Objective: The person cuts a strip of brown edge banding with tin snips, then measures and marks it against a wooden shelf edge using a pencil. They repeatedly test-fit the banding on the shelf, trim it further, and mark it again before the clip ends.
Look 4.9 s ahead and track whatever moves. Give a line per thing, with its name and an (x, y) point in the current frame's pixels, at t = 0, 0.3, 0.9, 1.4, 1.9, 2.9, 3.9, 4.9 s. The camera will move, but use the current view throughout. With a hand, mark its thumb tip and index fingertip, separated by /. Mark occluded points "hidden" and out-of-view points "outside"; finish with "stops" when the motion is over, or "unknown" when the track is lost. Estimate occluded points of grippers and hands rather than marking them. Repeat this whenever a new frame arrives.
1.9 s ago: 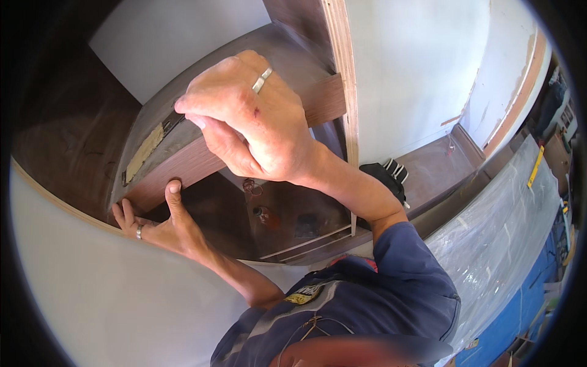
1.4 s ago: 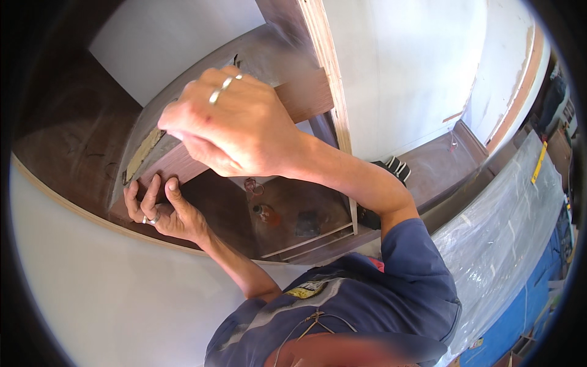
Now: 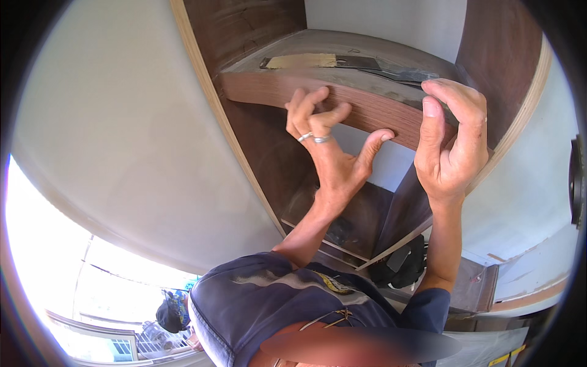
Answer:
brown edge banding strip: (353, 106) (336, 96) (387, 115) (400, 118) stops
yellow pencil: hidden hidden hidden hidden (521, 206) (518, 205) (518, 205) (506, 225)
left hand: (392, 136)/(343, 106) (387, 134)/(405, 135) (442, 149)/(402, 138) (449, 152)/(402, 135) (443, 145)/(400, 134) (445, 145)/(400, 137) (442, 147)/(399, 137) (443, 144)/(406, 110)

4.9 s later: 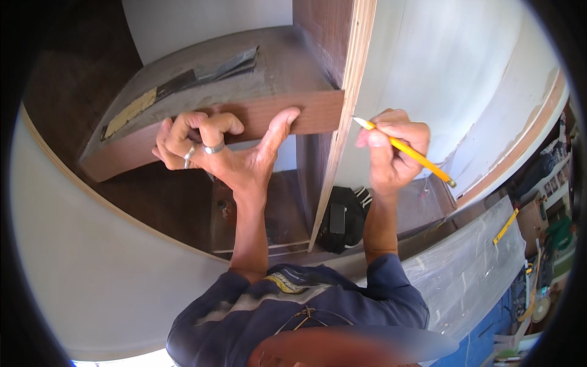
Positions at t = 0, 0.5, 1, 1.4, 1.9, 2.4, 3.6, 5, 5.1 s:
yellow pencil: (405, 149) (384, 158) (386, 156) (387, 154) (388, 154) (388, 154) (404, 128) (406, 119) (412, 127)
left hand: (293, 110)/(225, 105) (296, 115)/(238, 131) (297, 115)/(238, 129) (299, 115)/(237, 129) (299, 114)/(236, 123) (296, 112)/(239, 121) (295, 115)/(227, 108) (293, 113)/(236, 125) (294, 111)/(236, 127)
right hand: (367, 132)/(385, 127) (351, 142)/(366, 140) (353, 141)/(368, 139) (354, 140)/(369, 137) (352, 139)/(366, 137) (352, 139)/(367, 136) (366, 109)/(382, 108) (374, 105)/(386, 105) (382, 112)/(393, 112)

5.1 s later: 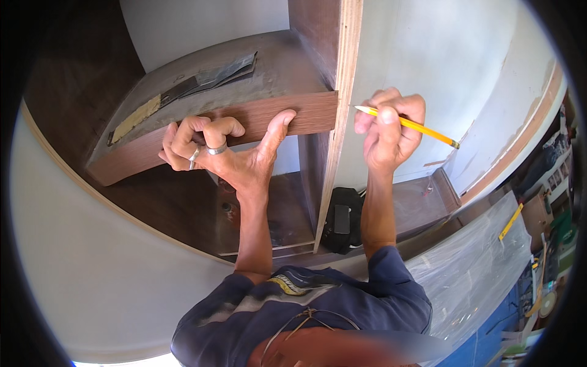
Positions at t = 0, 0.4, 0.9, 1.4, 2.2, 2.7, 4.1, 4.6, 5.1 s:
brown edge banding strip: (231, 113) (228, 115) (219, 121) (217, 121) (222, 134) (188, 192) outside outside hidden
yellow pencil: (408, 124) (349, 211) (330, 218) (340, 222) (305, 247) (291, 260) outside hidden hidden
left hand: (294, 114)/(239, 130) (252, 105)/(226, 131) (244, 114)/(222, 95) (245, 113)/(226, 96) (250, 121)/(238, 107) (151, 196)/(143, 168) outside unknown
right hand: (379, 111)/(389, 110) (323, 197)/(329, 191) (304, 209)/(306, 201) (315, 213)/(319, 206) (284, 241)/(287, 237) (270, 262)/(268, 257) outside unknown

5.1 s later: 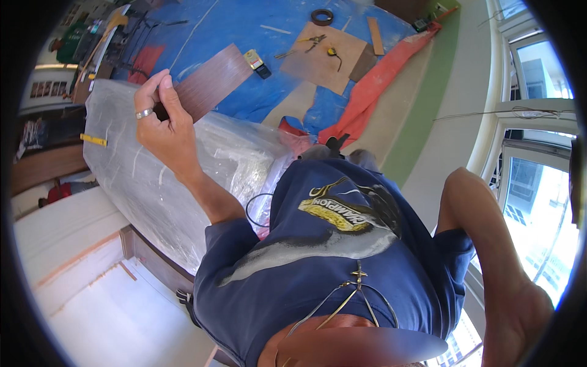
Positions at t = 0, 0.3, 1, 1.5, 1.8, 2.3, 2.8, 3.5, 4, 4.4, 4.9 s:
brown edge banding strip: (204, 89) (207, 53) outside outside (324, 9) (323, 64) (344, 47) (340, 54) (337, 46) (342, 42) (343, 47)
yellow and black tape measure: (331, 52) (331, 52) (331, 52) (331, 52) (331, 52) (331, 52) (331, 52) (333, 59) (368, 18) (362, 13) (362, 13)
left hand: (166, 79)/(166, 74) (170, 50)/(168, 48) outside outside (316, 3)/(310, 10) (315, 60)/(311, 68) (339, 45)/(335, 50) (336, 53)/(335, 56) (332, 43)/(330, 47) (338, 38)/(336, 42) (341, 42)/(338, 45)
right hand: (503, 354)/(506, 345) (510, 76)/(502, 69) (368, 9)/(368, 10) (402, 90)/(401, 94) (389, 59)/(389, 64) (396, 67)/(396, 72) (371, 47)/(374, 49) (338, 64)/(330, 59) (368, 22)/(369, 13) (370, 40)/(381, 34) (379, 40)/(388, 35)

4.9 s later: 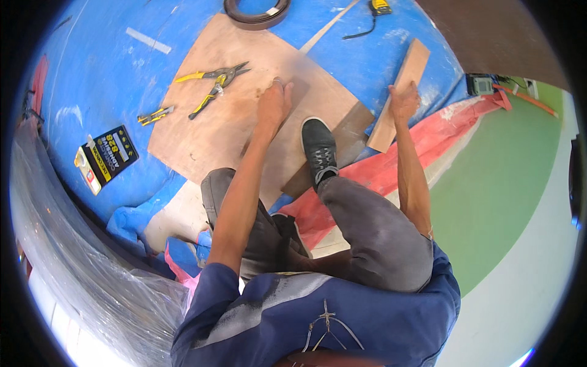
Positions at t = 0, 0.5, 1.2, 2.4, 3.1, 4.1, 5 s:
brown edge banding strip: (292, 99) (256, 143) (264, 135) (263, 133) hidden (264, 130) (263, 129)
light plywood slat: (400, 94) (322, 93) (322, 96) stops
left hand: (289, 85)/(282, 88) (287, 97)/(280, 95) (280, 95)/(265, 86) (282, 93)/(266, 81) unknown
right hand: (390, 86)/(415, 82) (322, 118)/(319, 93) (319, 120)/(313, 98) (309, 116)/(315, 103) (310, 116)/(316, 106) (310, 117)/(315, 106) (309, 117)/(311, 99)

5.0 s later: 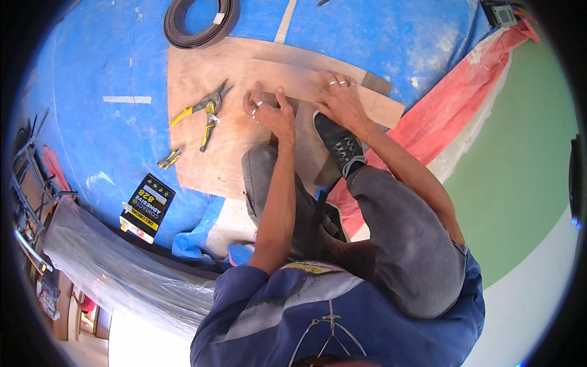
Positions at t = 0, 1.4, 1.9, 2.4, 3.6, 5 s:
brown edge banding strip: (273, 138) (280, 129) stops
yellow pencil: hidden hidden (316, 57) (310, 58) (310, 58) (477, 95)
left hand: (278, 91)/(260, 84) (319, 95)/(287, 75) (321, 97)/(290, 77) stops

